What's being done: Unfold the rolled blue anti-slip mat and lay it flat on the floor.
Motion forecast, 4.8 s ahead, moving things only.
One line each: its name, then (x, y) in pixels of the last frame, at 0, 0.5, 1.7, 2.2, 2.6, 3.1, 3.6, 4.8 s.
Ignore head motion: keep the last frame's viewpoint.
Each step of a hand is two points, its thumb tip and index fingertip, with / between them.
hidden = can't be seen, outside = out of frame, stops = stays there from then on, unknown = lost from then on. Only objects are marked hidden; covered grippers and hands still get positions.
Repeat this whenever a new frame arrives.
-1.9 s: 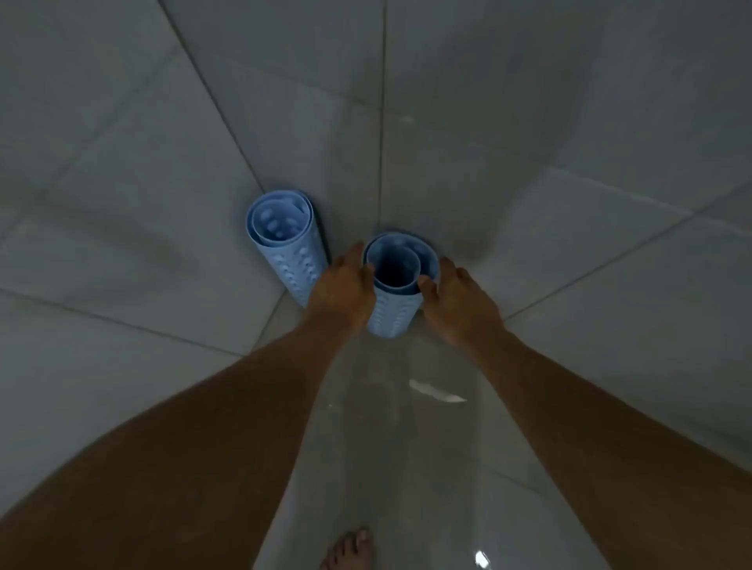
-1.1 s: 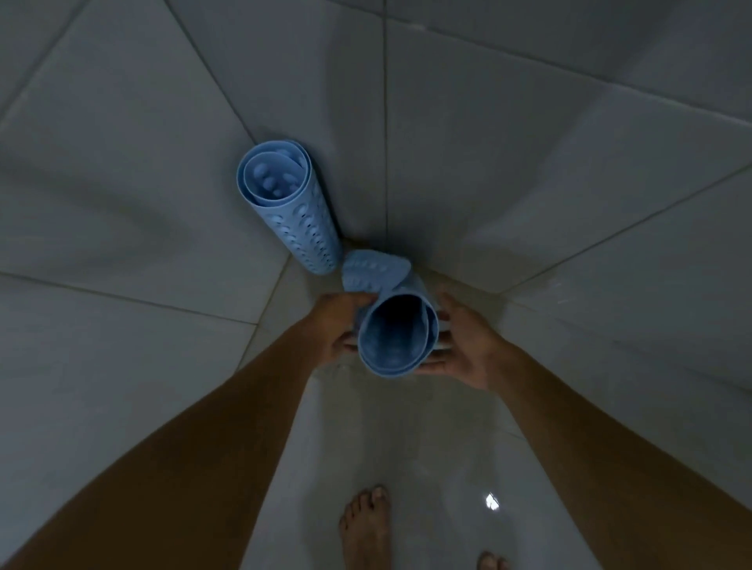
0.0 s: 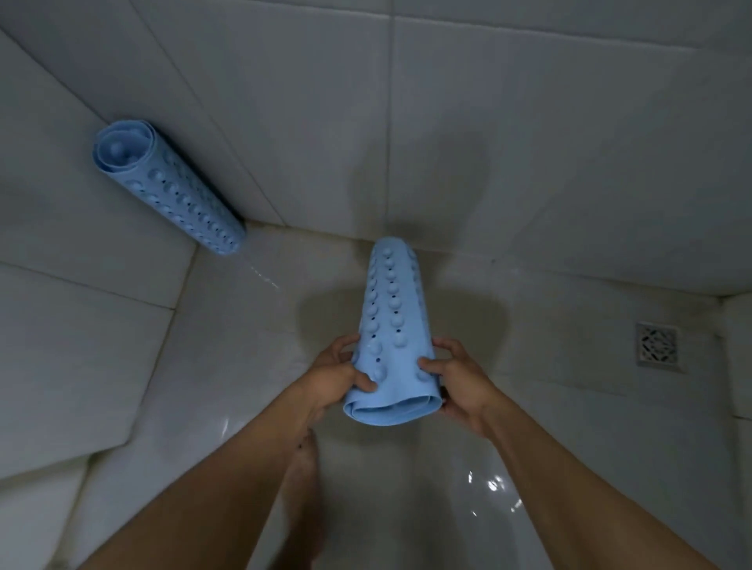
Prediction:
blue anti-slip bath mat: (394, 329) (439, 386) (410, 362) (420, 369) (418, 368) (418, 375) (419, 373) (435, 384)
left hand: (379, 392)/(366, 341) (408, 438)/(417, 398) (393, 377)/(382, 351) (398, 387)/(374, 356) (410, 391)/(391, 357) (394, 388)/(376, 356) (387, 382)/(377, 355) (499, 411)/(493, 381)
right hand: (418, 363)/(425, 344) (448, 435)/(462, 413) (418, 388)/(443, 357) (433, 395)/(467, 370) (436, 394)/(447, 366) (446, 402)/(473, 376) (466, 401)/(485, 377) (544, 424)/(564, 407)

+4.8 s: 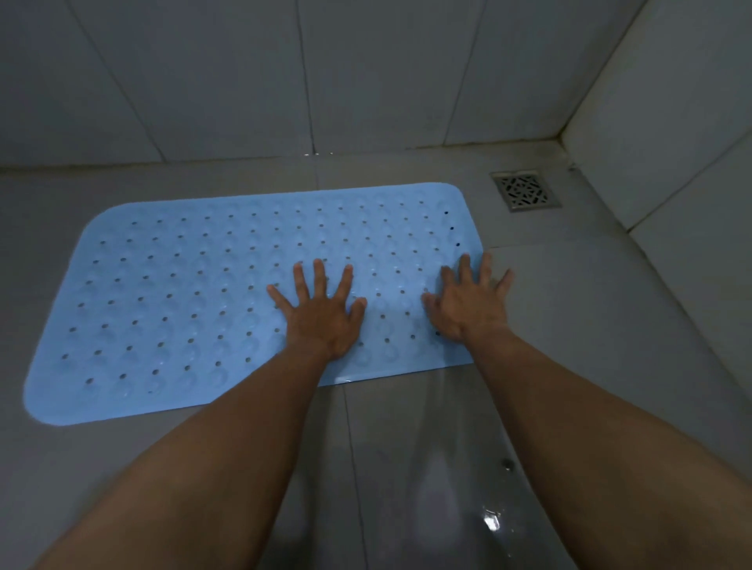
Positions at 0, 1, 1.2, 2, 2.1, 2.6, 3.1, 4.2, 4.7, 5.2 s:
blue anti-slip bath mat: (261, 294) (289, 271) stops
left hand: (365, 298)/(346, 264) (365, 295)/(344, 259) (318, 294)/(302, 260) (172, 235)/(159, 210) (178, 236)/(161, 210) (175, 233)/(158, 209) (195, 229)/(177, 207) (370, 233)/(348, 207) (235, 261)/(224, 232) (163, 313)/(146, 281)
right hand: (429, 291)/(447, 267) (426, 297)/(453, 267) (394, 290)/(418, 258) (203, 228)/(218, 201) (204, 231)/(217, 202) (205, 228)/(213, 200) (262, 204)/(273, 171) (391, 232)/(403, 204) (298, 260)/(323, 224) (227, 310)/(253, 272)

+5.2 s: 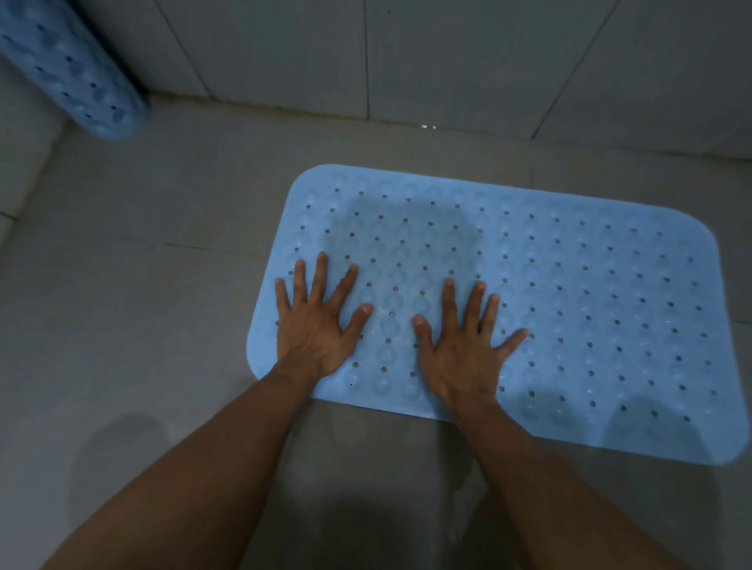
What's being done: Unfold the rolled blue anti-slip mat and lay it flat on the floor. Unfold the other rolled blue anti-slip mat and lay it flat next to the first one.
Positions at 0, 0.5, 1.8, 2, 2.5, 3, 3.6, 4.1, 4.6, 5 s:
blue anti-slip bath mat: (71, 65) (71, 65) (71, 65) (71, 65) (71, 65) (71, 65) outside outside (116, 108) (161, 184)
left hand: (364, 305)/(348, 264) (367, 303)/(349, 262) (604, 347)/(562, 283) (605, 348)/(559, 284) (449, 250)/(439, 202) (38, 39)/outside outside outside outside (36, 175)/(74, 183)
right hand: (423, 318)/(454, 282) (421, 317)/(452, 280) (629, 345)/(663, 306) (626, 346)/(658, 308) (547, 262)/(571, 216) (216, 25)/outside outside outside outside (76, 172)/(52, 134)

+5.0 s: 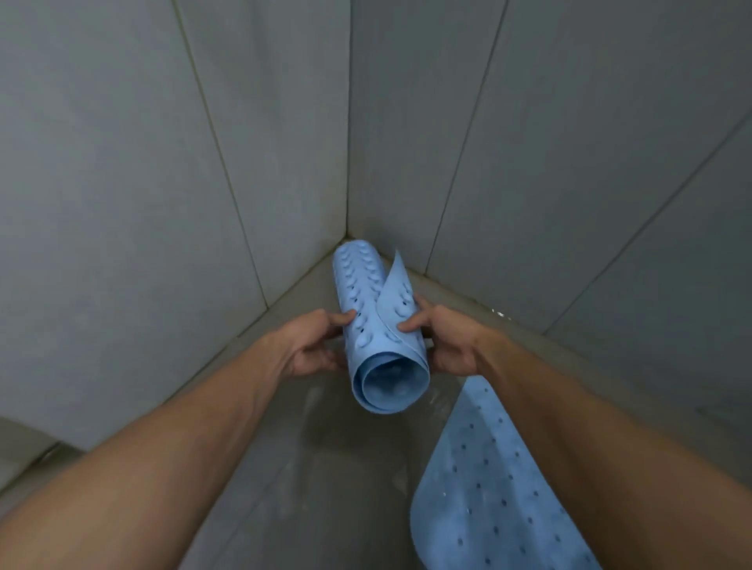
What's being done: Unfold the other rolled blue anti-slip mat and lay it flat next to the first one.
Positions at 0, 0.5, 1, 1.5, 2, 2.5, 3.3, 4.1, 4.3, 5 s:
blue anti-slip bath mat: (378, 327) (422, 345) (409, 439) (420, 507) outside outside outside outside outside outside
left hand: (358, 319)/(361, 324) (426, 388)/(434, 377) outside/(482, 566) outside outside outside outside outside outside outside
right hand: (398, 335)/(389, 304) (495, 425)/(470, 369) outside outside outside unknown

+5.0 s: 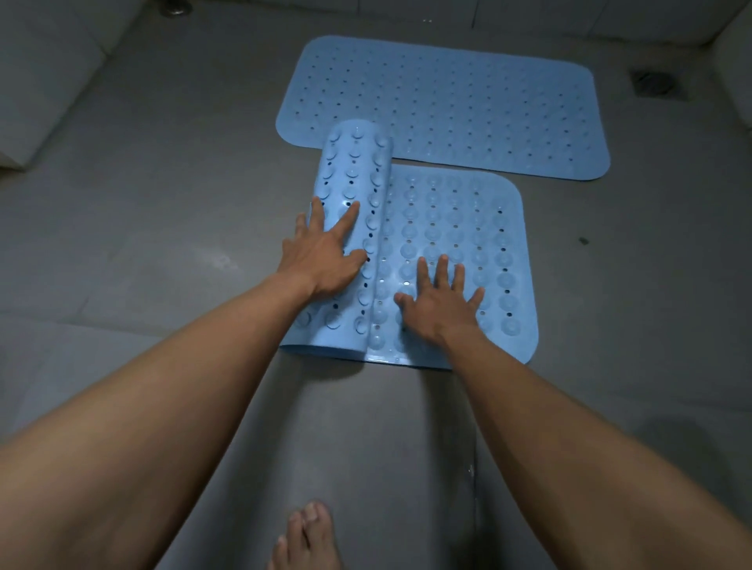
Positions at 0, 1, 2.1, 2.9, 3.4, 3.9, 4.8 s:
blue anti-slip bath mat: (402, 256) (432, 259) (436, 261) (412, 261) (425, 256) (426, 255) (415, 255)
left hand: (359, 250)/(354, 200) (369, 264)/(355, 204) (315, 248)/(299, 210) (299, 258)/(282, 228) (324, 254)/(307, 223) (320, 249)/(302, 218) (357, 238)/(311, 209)
right hand: (401, 290)/(424, 256) (444, 284)/(463, 252) (397, 273)/(415, 241) (354, 273)/(383, 236) (375, 269)/(405, 232) (372, 267)/(403, 230) (479, 246)/(517, 220)

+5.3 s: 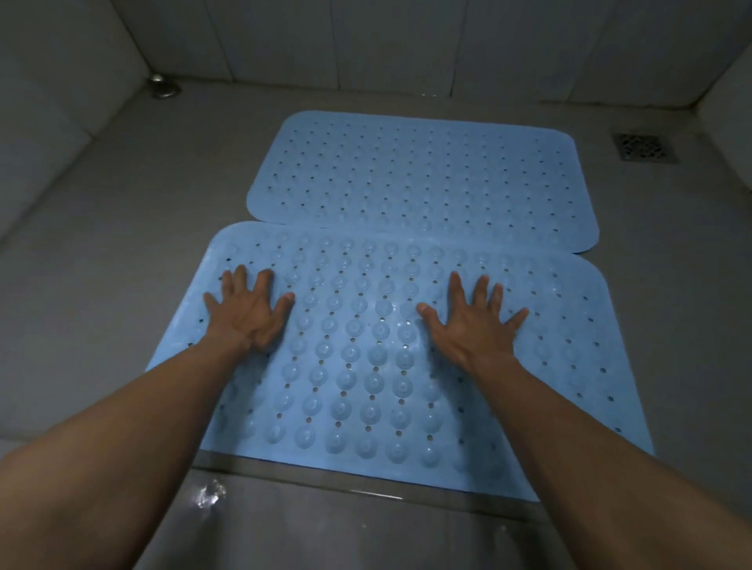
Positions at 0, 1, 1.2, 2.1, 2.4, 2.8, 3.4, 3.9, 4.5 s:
left hand: (292, 292)/(267, 270) (294, 259)/(278, 229) (295, 259)/(276, 228) (312, 257)/(293, 223) (318, 257)/(312, 213) (490, 282)/(480, 248) (497, 283)/(481, 250) (459, 274)/(445, 237) (268, 335)/(250, 297)
right hand: (422, 302)/(459, 272) (330, 265)/(346, 232) (328, 264)/(345, 231) (332, 264)/(343, 234) (399, 253)/(408, 220) (530, 284)/(548, 257) (533, 284)/(553, 260) (516, 286)/(542, 256) (308, 360)/(346, 318)

